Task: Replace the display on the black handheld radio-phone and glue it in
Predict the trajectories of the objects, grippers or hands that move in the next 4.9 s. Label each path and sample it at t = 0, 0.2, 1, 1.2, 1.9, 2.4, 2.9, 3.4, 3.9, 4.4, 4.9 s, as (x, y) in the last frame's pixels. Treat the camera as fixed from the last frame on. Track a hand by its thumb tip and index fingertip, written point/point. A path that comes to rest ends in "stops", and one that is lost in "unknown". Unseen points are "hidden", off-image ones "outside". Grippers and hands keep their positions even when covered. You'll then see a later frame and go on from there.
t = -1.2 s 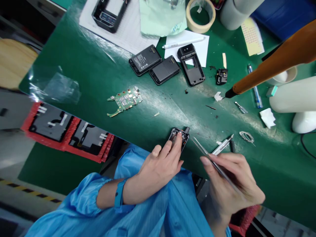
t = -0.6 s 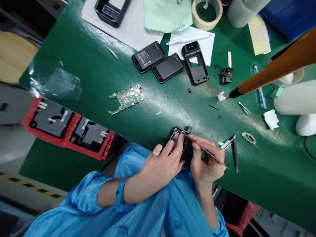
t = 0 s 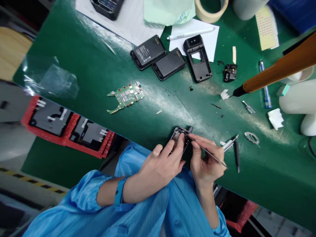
metal tweezers: (208, 152) (208, 152) (237, 133) (226, 103) (219, 132) (208, 138) (199, 139) (196, 140) stops
thin black strip: (216, 105) (216, 105) (216, 105) (213, 111) (202, 134) hidden hidden hidden hidden hidden hidden
right hand: (193, 140)/(194, 143) (192, 140)/(193, 143) (229, 131)/(220, 127) (218, 109)/(220, 106) (206, 131)/(205, 132) (192, 135)/(193, 133) (188, 134)/(187, 134) (186, 135)/(185, 134) stops

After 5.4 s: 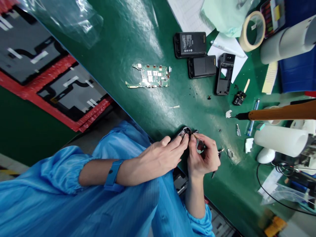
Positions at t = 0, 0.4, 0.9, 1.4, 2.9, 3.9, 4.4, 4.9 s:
metal tweezers: (201, 145) (200, 144) (200, 144) (224, 157) (213, 156) (214, 158) (217, 153) (196, 142)
thin black strip: hidden hidden hidden (206, 145) hidden hidden hidden (215, 143)
left hand: (180, 151)/(185, 141) (180, 151)/(185, 141) (180, 153)/(185, 142) (182, 152)/(186, 140) (185, 153)/(187, 140) (183, 155)/(184, 139) (181, 156)/(185, 139) (183, 160)/(183, 140)
right hand: (193, 136)/(195, 137) (193, 136)/(195, 136) (192, 136)/(194, 136) (212, 147)/(215, 151) (206, 146)/(208, 148) (208, 149)/(210, 151) (211, 147)/(214, 144) (191, 140)/(197, 130)

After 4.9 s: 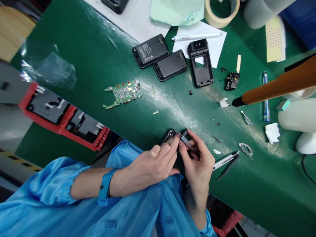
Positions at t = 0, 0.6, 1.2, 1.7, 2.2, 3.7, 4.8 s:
metal tweezers: (188, 143) (190, 140) (190, 139) (190, 139) (189, 139) (195, 147) (223, 168)
left hand: (179, 165)/(175, 143) (177, 162)/(176, 143) (176, 160)/(177, 142) (176, 159)/(177, 143) (176, 158)/(177, 142) (179, 162)/(177, 144) (176, 162)/(176, 143)
right hand: (181, 142)/(186, 130) (181, 142)/(186, 130) (181, 142)/(185, 130) (181, 142)/(185, 130) (181, 142)/(185, 129) (195, 150)/(193, 144) (210, 162)/(205, 157)

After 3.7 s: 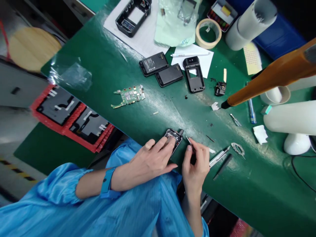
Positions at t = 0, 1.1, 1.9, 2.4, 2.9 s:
metal tweezers: (190, 143) (213, 158) (191, 156) (184, 157) (184, 160)
right hand: (190, 146)/(188, 140) (203, 154)/(198, 150) (179, 147)/(181, 143) (178, 150)/(178, 142) (176, 151)/(177, 143)

